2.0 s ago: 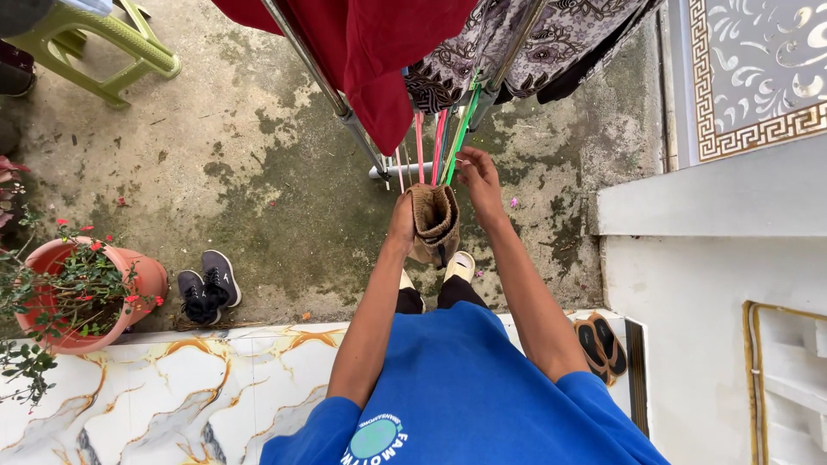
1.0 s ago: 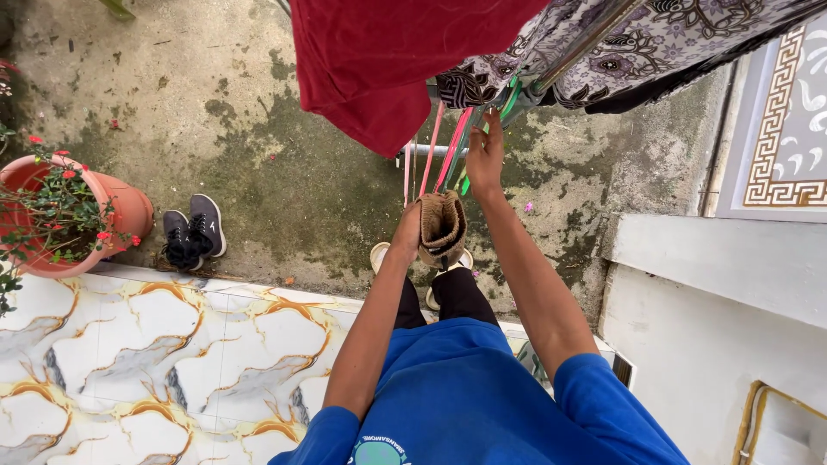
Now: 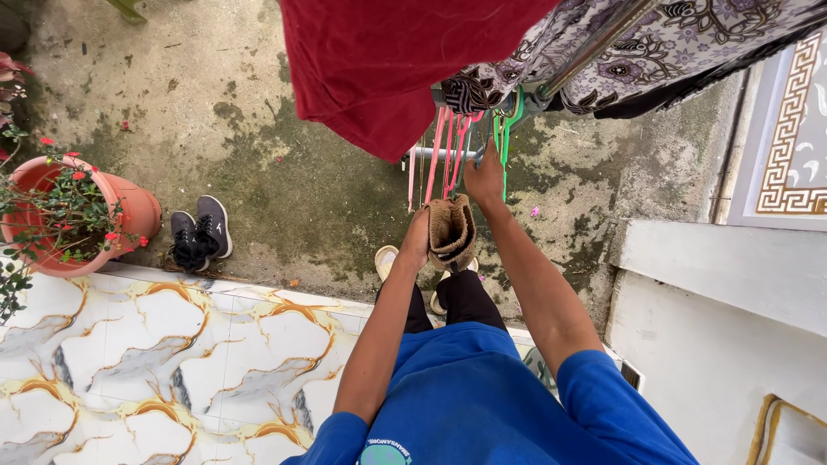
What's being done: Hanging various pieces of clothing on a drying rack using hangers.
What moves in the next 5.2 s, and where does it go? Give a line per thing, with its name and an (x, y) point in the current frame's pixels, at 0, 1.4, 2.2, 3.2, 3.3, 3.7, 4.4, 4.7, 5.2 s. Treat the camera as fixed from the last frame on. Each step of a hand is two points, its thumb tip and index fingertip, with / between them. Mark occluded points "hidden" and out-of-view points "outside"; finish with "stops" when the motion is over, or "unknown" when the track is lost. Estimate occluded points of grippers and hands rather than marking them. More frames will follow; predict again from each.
tan drawstring shorts: (451, 231) (453, 232) (456, 238) (451, 249) (451, 249) (454, 250) (456, 254) (452, 255) (450, 248)
blue wire hanger: hidden (476, 155) (487, 156) (485, 152) (490, 157) (503, 174) (492, 182) (485, 187) (473, 196)
thin yellowish wire hanger: hidden hidden hidden (494, 150) (499, 154) (514, 171) (505, 157) (502, 151) (496, 141)
left hand: (438, 204)/(454, 206) (445, 203)/(461, 203) (453, 207)/(467, 206) (449, 220)/(461, 224) (448, 220)/(461, 223) (454, 224)/(468, 224) (453, 223)/(468, 225) (448, 224)/(463, 225) (441, 219)/(458, 220)
right hand: (471, 159)/(494, 136) (480, 164)/(507, 145) (495, 160)/(489, 157) (484, 189)/(482, 186) (489, 198)/(488, 195) (512, 218)/(510, 207) (491, 236)/(489, 234) (491, 227)/(488, 223) (488, 171)/(490, 153)

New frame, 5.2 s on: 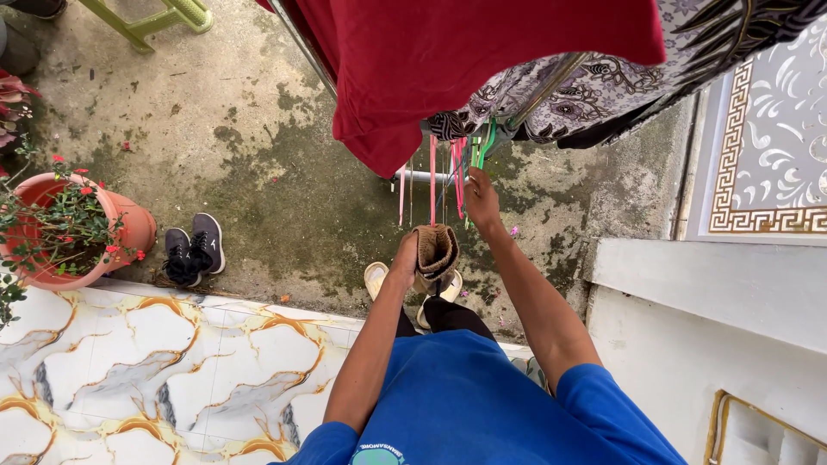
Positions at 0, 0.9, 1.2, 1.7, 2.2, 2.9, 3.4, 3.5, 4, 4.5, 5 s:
tan drawstring shorts: (437, 256) (433, 255) (435, 260) (445, 257) (451, 255) (456, 240) (453, 241) (454, 241) (451, 239) (454, 239) (459, 240)
thin yellowish wire hanger: (474, 158) (468, 178) (472, 156) (487, 157) (491, 173) (486, 171) (483, 170) (485, 172) (485, 175) (496, 191) (494, 185)
left hand: (428, 228)/(443, 230) (427, 228)/(440, 228) (426, 232)/(440, 236) (439, 229)/(450, 235) (445, 224)/(457, 229) (459, 204)/(474, 211) (447, 201)/(462, 210) (447, 201)/(460, 214) (445, 199)/(459, 210) (448, 199)/(461, 209) (453, 200)/(459, 199)
right hand: (469, 185)/(470, 168) (470, 176)/(469, 182) (471, 175)/(469, 178) (490, 173)/(485, 183) (488, 197)/(485, 206) (490, 198)/(480, 195) (489, 215)/(492, 200) (489, 215)/(492, 197) (494, 207)/(486, 196) (508, 227)/(506, 220) (508, 234)/(507, 221)

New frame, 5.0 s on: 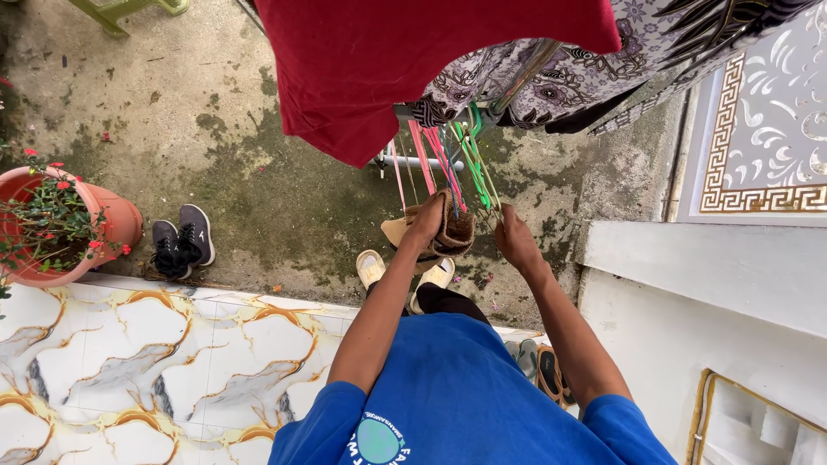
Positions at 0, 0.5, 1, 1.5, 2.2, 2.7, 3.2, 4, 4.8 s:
tan drawstring shorts: (451, 230) (446, 233) (451, 237) (452, 239) (448, 247) (433, 245) (432, 256) (439, 259) (440, 259)
blue wire hanger: (448, 172) (445, 173) (447, 180) (447, 183) (449, 195) (443, 196) (450, 212) (450, 215) (441, 213)
thin yellowish wire hanger: (486, 174) (476, 176) (464, 176) (465, 184) (478, 203) (487, 220) (486, 222) (500, 241) (507, 219)
left hand: (444, 189)/(451, 188) (438, 195)/(452, 199) (441, 199)/(451, 208) (440, 200)/(450, 210) (439, 203)/(445, 211) (433, 209)/(438, 221) (444, 228)/(448, 228) (436, 220)/(441, 234) (427, 221)/(435, 232)
right hand: (499, 223)/(498, 210) (492, 211)/(503, 211) (467, 214)/(470, 207) (468, 233)/(476, 223) (483, 246)/(485, 242) (494, 257)/(490, 260) (496, 263)/(492, 267) (513, 272)/(512, 274) (513, 245)/(511, 251)

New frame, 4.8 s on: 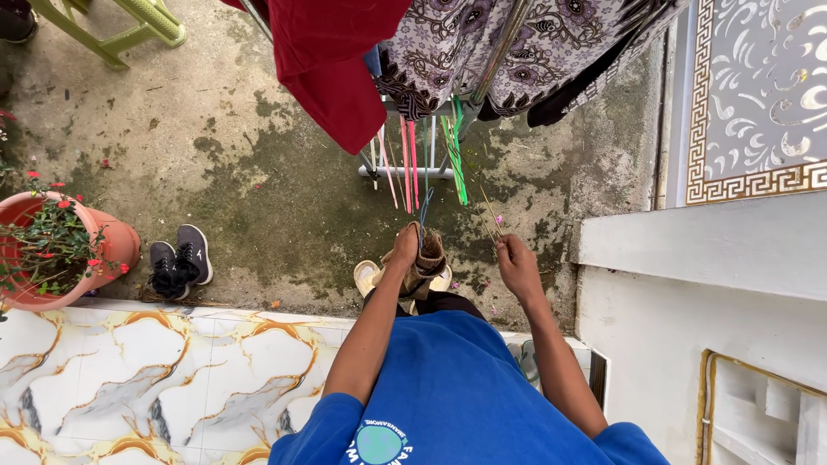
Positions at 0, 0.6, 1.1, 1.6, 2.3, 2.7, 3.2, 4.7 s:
tan drawstring shorts: (428, 260) (431, 257) (416, 267) (370, 283) (222, 227) (153, 128) (26, 45) outside
blue wire hanger: (425, 214) (424, 203) (426, 212) (380, 228) (232, 180) (199, 60) outside outside
thin yellowish wire hanger: (491, 217) (457, 156) (459, 145) hidden hidden hidden hidden hidden
left hand: (414, 223)/(421, 233) (413, 219)/(424, 231) (409, 228)/(418, 242) (362, 239)/(371, 247) (192, 177)/(208, 191) (83, 99)/(109, 87) outside outside
right hand: (498, 242)/(497, 248) (461, 194)/(461, 194) (440, 215)/(446, 188) (386, 263)/(383, 213) (289, 197)/(254, 139) (242, 111)/(230, 42) (184, 34)/outside outside

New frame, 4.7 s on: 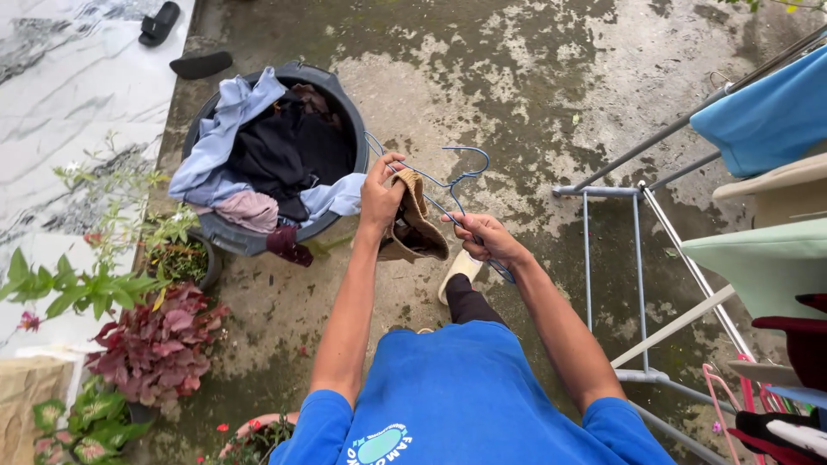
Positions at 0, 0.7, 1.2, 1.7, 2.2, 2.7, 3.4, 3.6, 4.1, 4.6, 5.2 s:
tan drawstring shorts: (413, 221) (412, 66) (404, 16) (423, 4) outside outside outside outside outside (476, 10) (472, 20)
blue wire hanger: (439, 203) (448, 47) outside outside outside (508, 28) (499, 12) (494, 9) outside (509, 16) (555, 47)
left hand: (406, 175)/(402, 157) (410, 35)/(415, 7) outside outside outside outside outside outside outside outside outside
right hand: (467, 218)/(444, 220) (470, 39)/(469, 28) outside (515, 1)/(504, 9) outside/(523, 5) (516, 50)/(502, 71) (496, 37)/(492, 63) (492, 36)/(489, 59) (487, 32)/(486, 57) (506, 11)/(502, 42) (555, 31)/(540, 58)

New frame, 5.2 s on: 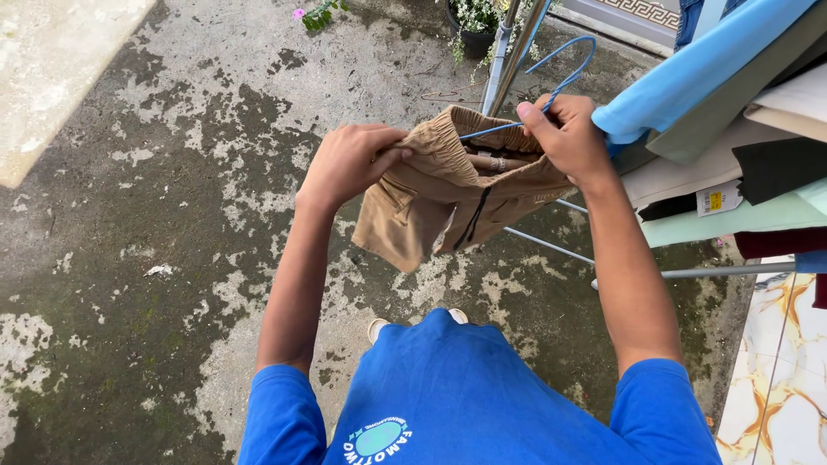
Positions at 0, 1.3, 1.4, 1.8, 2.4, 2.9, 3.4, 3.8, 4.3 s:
tan drawstring shorts: (452, 189) (476, 185) (476, 184) (412, 135) (396, 62) (415, 36) outside outside outside
blue wire hanger: (532, 114) (533, 107) (517, 103) (431, 48) outside outside outside outside outside
left hand: (406, 153)/(406, 140) (436, 153)/(409, 154) (425, 147)/(401, 151) (355, 105)/(320, 111) (338, 40)/(318, 32) outside outside outside outside
right hand: (520, 109)/(526, 132) (523, 119)/(530, 136) (527, 111)/(525, 126) (484, 126)/(495, 116) (476, 42)/(489, 45) (486, 31)/(500, 42) (478, 5)/outside outside (510, 16)/(542, 3)

